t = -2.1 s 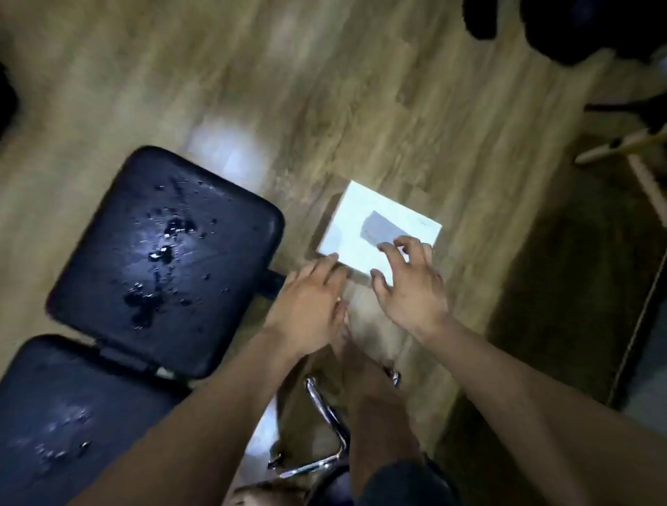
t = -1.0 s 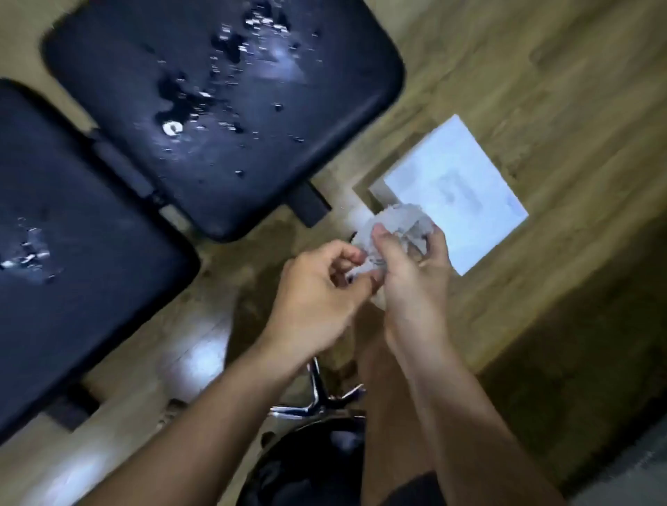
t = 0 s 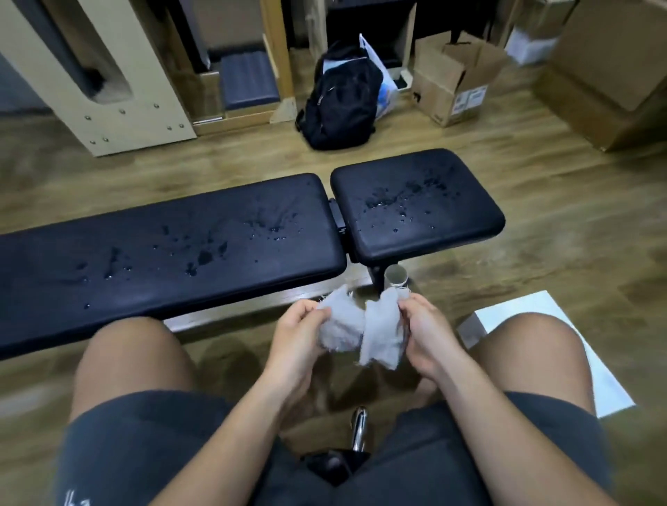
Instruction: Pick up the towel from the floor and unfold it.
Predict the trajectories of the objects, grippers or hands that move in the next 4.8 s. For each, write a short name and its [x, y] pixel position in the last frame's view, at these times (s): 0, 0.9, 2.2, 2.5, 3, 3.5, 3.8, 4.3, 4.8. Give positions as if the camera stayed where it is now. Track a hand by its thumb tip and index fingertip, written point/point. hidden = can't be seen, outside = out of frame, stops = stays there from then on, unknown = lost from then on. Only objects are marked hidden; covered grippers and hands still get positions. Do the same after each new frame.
small grey towel: [364, 326] [397, 312] [412, 313] [402, 320] [405, 315] [394, 307] [394, 330] [391, 328] [394, 320]
left hand: [327, 310]/[327, 317] [368, 282]/[367, 287] [393, 295]/[391, 297] [371, 287]/[362, 272] [383, 331]/[389, 299] [384, 312]/[379, 305] [388, 305]/[380, 310] [369, 284]/[362, 282] [376, 314]/[377, 284]
right hand: [391, 292]/[385, 294] [429, 326]/[430, 306] [403, 307]/[404, 297] [418, 298]/[413, 294] [424, 310]/[434, 286] [412, 312]/[409, 305] [413, 304]/[407, 309] [416, 309]/[416, 283] [429, 307]/[430, 282]

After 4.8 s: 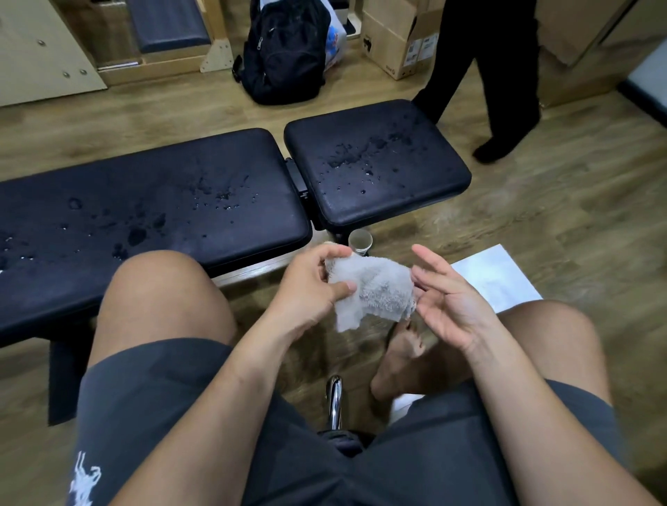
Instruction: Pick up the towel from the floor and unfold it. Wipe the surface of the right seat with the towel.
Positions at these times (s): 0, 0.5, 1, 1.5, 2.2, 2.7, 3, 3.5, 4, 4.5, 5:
small grey towel: [371, 290] [356, 299] [396, 279] [379, 307] [426, 255] [432, 167] [452, 150] [447, 162] [413, 113] [431, 138] [449, 171]
left hand: [353, 287]/[353, 254] [342, 273]/[342, 266] [380, 293]/[374, 290] [383, 319]/[380, 312] [364, 249]/[366, 230] [314, 226]/[309, 203] [314, 225]/[311, 203] [313, 224]/[313, 196] stops
right hand: [411, 274]/[407, 246] [371, 321]/[365, 299] [420, 259]/[402, 255] [383, 282]/[384, 279] [438, 238]/[429, 223] [437, 169]/[431, 146] [460, 151]/[451, 136] [450, 160]/[446, 154] [411, 100]/[408, 100] [436, 136]/[431, 131] [444, 163]/[444, 159]

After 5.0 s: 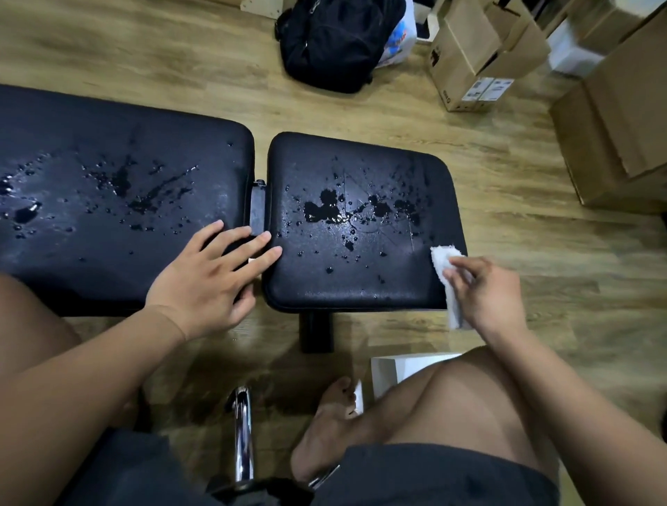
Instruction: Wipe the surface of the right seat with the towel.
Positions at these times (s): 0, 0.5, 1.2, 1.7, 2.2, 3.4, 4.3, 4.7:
small grey towel: [449, 276] [431, 178] [438, 265] [425, 230] [412, 162] [403, 174] [418, 290] [409, 173]
right hand: [448, 265]/[450, 257] [431, 163]/[429, 156] [445, 266]/[438, 255] [427, 213]/[422, 205] [422, 158]/[413, 152] [408, 154]/[401, 147] [420, 285]/[412, 274] [410, 158]/[406, 152]

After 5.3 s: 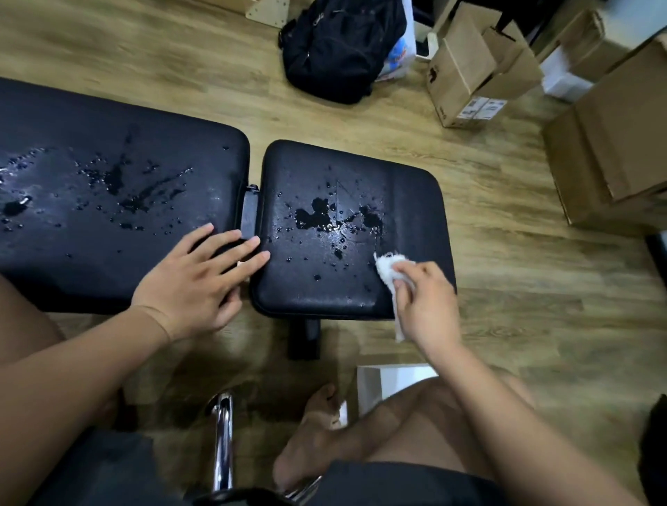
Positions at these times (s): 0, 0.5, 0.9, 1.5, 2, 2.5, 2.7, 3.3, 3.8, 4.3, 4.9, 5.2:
small grey towel: [393, 282] [387, 231] [376, 174] [380, 305] [370, 178] [369, 264] [369, 302] [363, 165] [359, 251] [346, 391] [330, 394] [317, 367]
left hand: [238, 286]/[259, 246] [236, 287]/[260, 248] [234, 289]/[260, 249] [237, 287]/[259, 249] [235, 287]/[260, 248] [237, 286]/[259, 248] [238, 285]/[260, 248] [238, 285]/[261, 247] [238, 288]/[260, 250] [240, 288]/[262, 250] [329, 362]/[326, 365] [309, 352]/[313, 350]
right hand: [399, 282]/[390, 271] [388, 214]/[383, 204] [382, 163]/[379, 155] [383, 299]/[378, 288] [377, 167]/[375, 159] [375, 272]/[371, 260] [374, 302]/[369, 286] [373, 161]/[367, 148] [367, 246]/[362, 230] [350, 375]/[336, 368] [333, 369]/[314, 355] [318, 362]/[312, 346]

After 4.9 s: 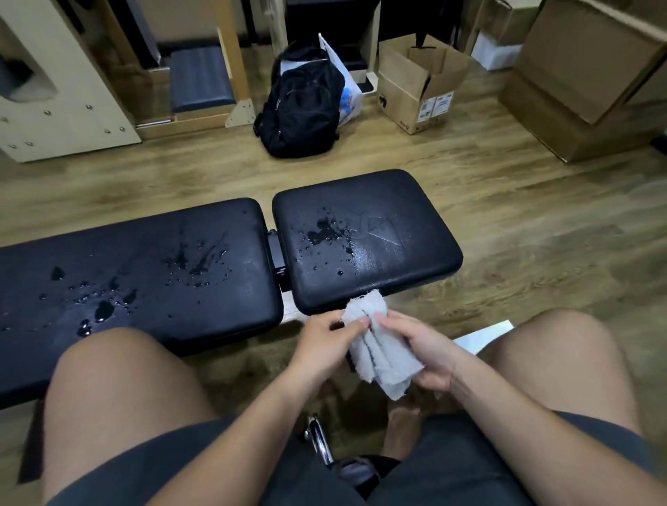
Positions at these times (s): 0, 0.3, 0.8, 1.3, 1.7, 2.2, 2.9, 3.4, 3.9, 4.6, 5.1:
small grey towel: [377, 344] [362, 332] [352, 286] [352, 239] [328, 184] [344, 223] [320, 191] [316, 190] [329, 275] [286, 197] [297, 250]
left hand: [368, 321]/[368, 327] [351, 321]/[354, 320] [319, 285]/[317, 277] [300, 293]/[300, 270] [299, 293]/[298, 269] [298, 293]/[298, 269] [299, 292]/[297, 268] [297, 289]/[296, 268] [287, 286]/[286, 264] [285, 284]/[280, 264] [283, 270]/[273, 266]
right hand: [371, 322]/[355, 321] [362, 329]/[354, 321] [362, 274]/[362, 265] [346, 267]/[346, 243] [330, 203]/[326, 191] [345, 260]/[340, 241] [307, 216]/[316, 197] [304, 220]/[311, 200] [311, 320]/[328, 289] [290, 226]/[285, 211] [302, 286]/[296, 268]

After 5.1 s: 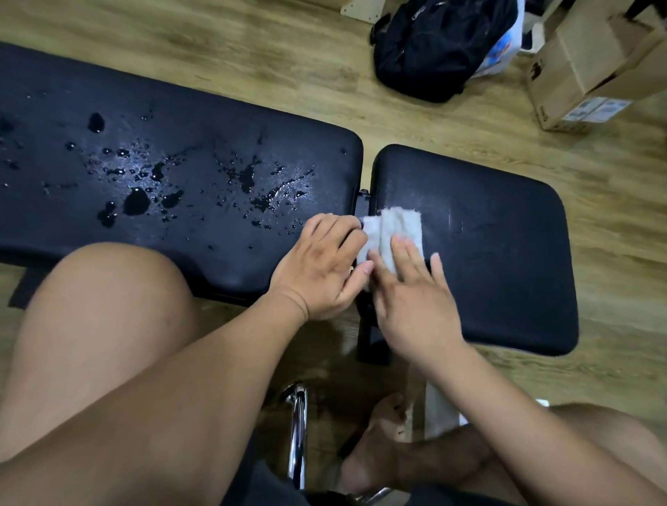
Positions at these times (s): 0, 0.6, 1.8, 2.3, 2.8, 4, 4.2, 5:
small grey towel: [391, 238] [371, 163] [385, 230] [379, 262] [379, 287] [387, 305] [394, 282] [406, 291]
left hand: [367, 261]/[354, 245] [367, 262]/[356, 245] [353, 241]/[348, 220] [349, 230]/[344, 212] unknown
right hand: [378, 288]/[376, 256] [369, 176]/[367, 175] [366, 270]/[361, 244] [366, 305]/[357, 282] [378, 350]/[358, 309] [394, 367]/[383, 337] [397, 316]/[387, 291] [380, 338]/[382, 296]

